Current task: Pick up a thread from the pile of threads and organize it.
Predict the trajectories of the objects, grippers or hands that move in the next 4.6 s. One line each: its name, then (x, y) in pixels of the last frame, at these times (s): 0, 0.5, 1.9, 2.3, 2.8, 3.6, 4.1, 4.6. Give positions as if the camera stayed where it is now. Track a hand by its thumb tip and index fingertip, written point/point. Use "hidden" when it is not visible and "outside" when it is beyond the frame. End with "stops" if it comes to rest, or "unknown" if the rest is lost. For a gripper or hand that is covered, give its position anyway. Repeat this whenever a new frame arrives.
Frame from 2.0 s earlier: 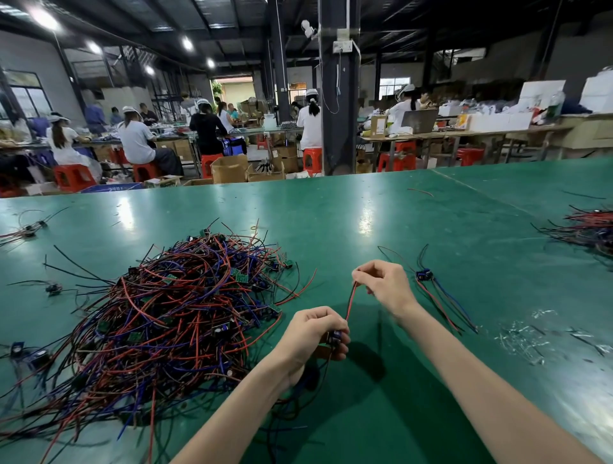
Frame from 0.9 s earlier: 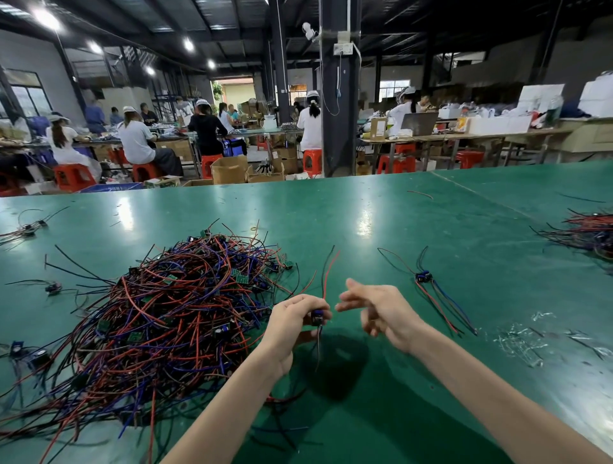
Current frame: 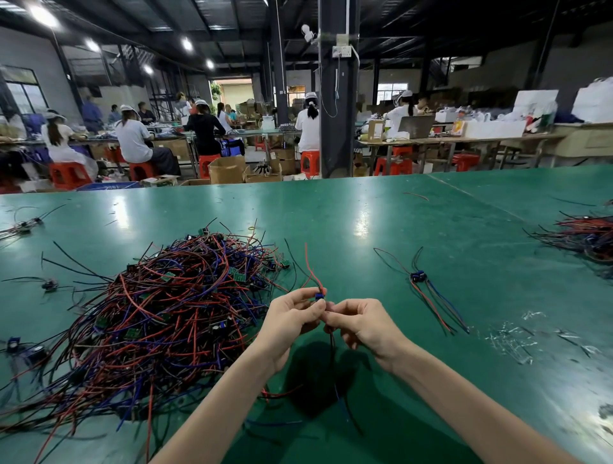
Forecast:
small circuit module with red, black and blue wires: (320, 299) (316, 299) (298, 289) (285, 284) (269, 273) (289, 284) (284, 286) (270, 275)
left hand: (324, 305)/(327, 293) (323, 311)/(323, 291) (310, 298)/(305, 283) (297, 292)/(291, 277) (282, 279)/(274, 264) (301, 294)/(295, 279) (298, 296)/(291, 281) (285, 281)/(276, 266)
right hand: (319, 316)/(325, 321) (317, 325)/(324, 328) (310, 339)/(318, 339) (305, 349)/(313, 348) (306, 365)/(310, 365) (309, 355)/(290, 366) (318, 356)/(287, 366) (322, 359)/(313, 368)

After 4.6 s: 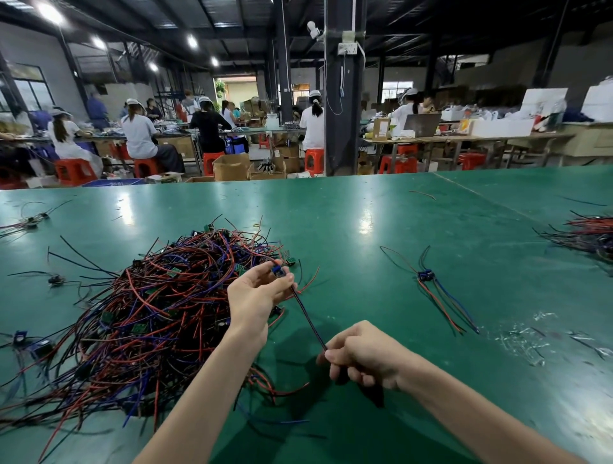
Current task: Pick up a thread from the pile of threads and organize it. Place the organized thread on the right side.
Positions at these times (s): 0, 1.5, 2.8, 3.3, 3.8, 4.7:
small circuit module with red, black and blue wires: (278, 271) (321, 288) (436, 275) stops
small circuit module with single black lead and red-blue wires: hidden hidden hidden hidden (235, 256) (291, 244)
left hand: (292, 278)/(283, 263) (335, 301)/(329, 282) (343, 325)/(349, 309) (339, 326)/(347, 314) (315, 316)/(326, 307) (320, 312)/(325, 303)
right hand: (329, 357)/(320, 365) (331, 310)/(332, 313) (441, 283)/(444, 279) (292, 251)/(282, 245) (231, 264)/(239, 260) (295, 271)/(281, 254)

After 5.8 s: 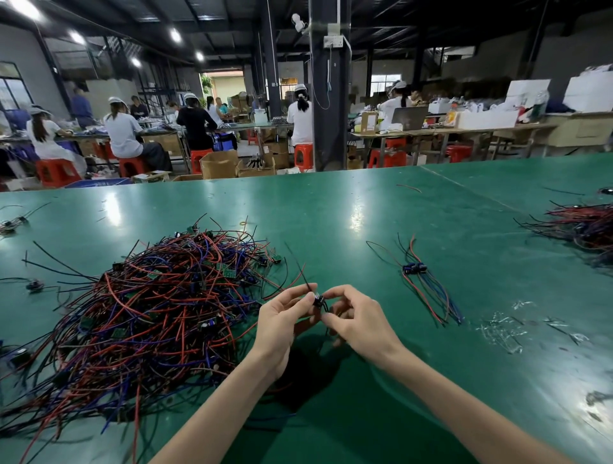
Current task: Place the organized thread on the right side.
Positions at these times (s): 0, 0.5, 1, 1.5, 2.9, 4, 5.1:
small circuit module with single black lead and red-blue wires: (319, 301) (319, 303) (318, 303) (304, 297) (275, 287) (270, 284) (296, 292)
left hand: (313, 297)/(317, 289) (314, 297)/(317, 291) (316, 295)/(318, 289) (300, 294)/(308, 285) (269, 281)/(268, 272) (284, 290)/(278, 274) (308, 299)/(307, 283)
right hand: (320, 313)/(321, 300) (319, 323)/(324, 320) (316, 318)/(311, 319) (312, 337)/(302, 337) (307, 344)/(301, 339) (301, 360)/(280, 313) (319, 339)/(312, 344)

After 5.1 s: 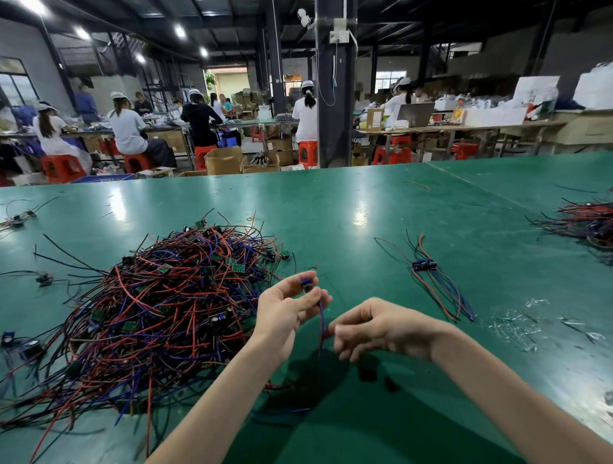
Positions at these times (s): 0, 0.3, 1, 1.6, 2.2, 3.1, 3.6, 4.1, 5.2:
small circuit module with single black lead and red-blue wires: (307, 286) (337, 308) (350, 318) (356, 326) (359, 327) (360, 326) (361, 331) (362, 332) (312, 279)
left hand: (319, 294)/(317, 278) (348, 322)/(341, 294) (352, 338)/(357, 311) (357, 348)/(366, 325) (359, 348)/(369, 325) (360, 349)/(369, 324) (360, 353)/(375, 327) (361, 353)/(377, 325) (323, 292)/(319, 265)
right hand: (331, 333)/(324, 339) (343, 300)/(338, 312) (366, 284)/(359, 289) (390, 273)/(389, 277) (393, 265)/(398, 271) (397, 264)/(394, 266) (394, 265)/(394, 266) (395, 263)/(396, 265) (367, 266)/(360, 282)

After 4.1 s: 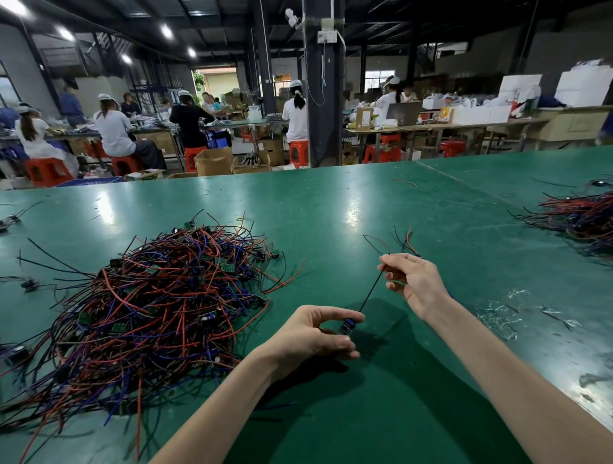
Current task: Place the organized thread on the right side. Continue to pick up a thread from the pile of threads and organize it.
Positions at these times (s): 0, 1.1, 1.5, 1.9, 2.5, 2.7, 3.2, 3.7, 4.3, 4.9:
small circuit module with single black lead and red-blue wires: (348, 326) (299, 276) (298, 273) (263, 265) (263, 266) (283, 275) (328, 257) (412, 254) (414, 255) (417, 257)
left hand: (349, 348)/(364, 320) (311, 289)/(307, 262) (315, 283)/(305, 259) (280, 271)/(266, 249) (280, 272)/(265, 251) (303, 281)/(289, 259) (323, 291)/(314, 264) (312, 291)/(318, 281) (297, 312)/(314, 320) (286, 277)/(297, 295)
right hand: (381, 259)/(383, 261) (354, 262)/(347, 278) (303, 309)/(306, 316) (312, 336)/(313, 333) (316, 339)/(318, 336) (303, 326)/(305, 331) (332, 278)/(336, 286) (415, 257)/(418, 263) (364, 264)/(372, 260) (280, 286)/(273, 284)

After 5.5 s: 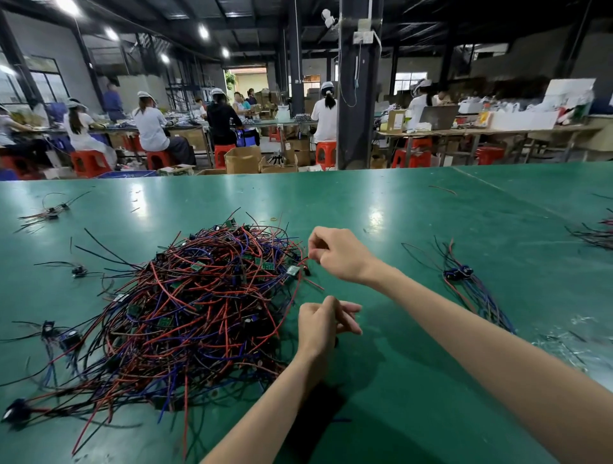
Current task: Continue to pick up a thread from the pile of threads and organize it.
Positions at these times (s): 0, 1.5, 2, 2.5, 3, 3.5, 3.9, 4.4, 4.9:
small green circuit board with wires: (293, 271) (286, 312) stops
small circuit module with red, black and blue wires: hidden (280, 238) (351, 272) (376, 305) (377, 315) (374, 332) (372, 330) (373, 340) (373, 344)
left hand: (336, 305)/(359, 320) (328, 287)/(335, 299) (330, 276)/(351, 279) (379, 317)/(378, 305) (377, 311)/(371, 309) (383, 323)/(384, 327) (385, 314)/(383, 330) (387, 330)/(388, 335) (389, 332)/(391, 339)
right hand: (311, 254)/(309, 254) (279, 224)/(282, 224) (360, 278)/(354, 257) (386, 295)/(387, 252) (370, 306)/(373, 307) (391, 288)/(393, 290) (406, 275)/(408, 279) (404, 276)/(406, 276) (405, 274)/(408, 281)

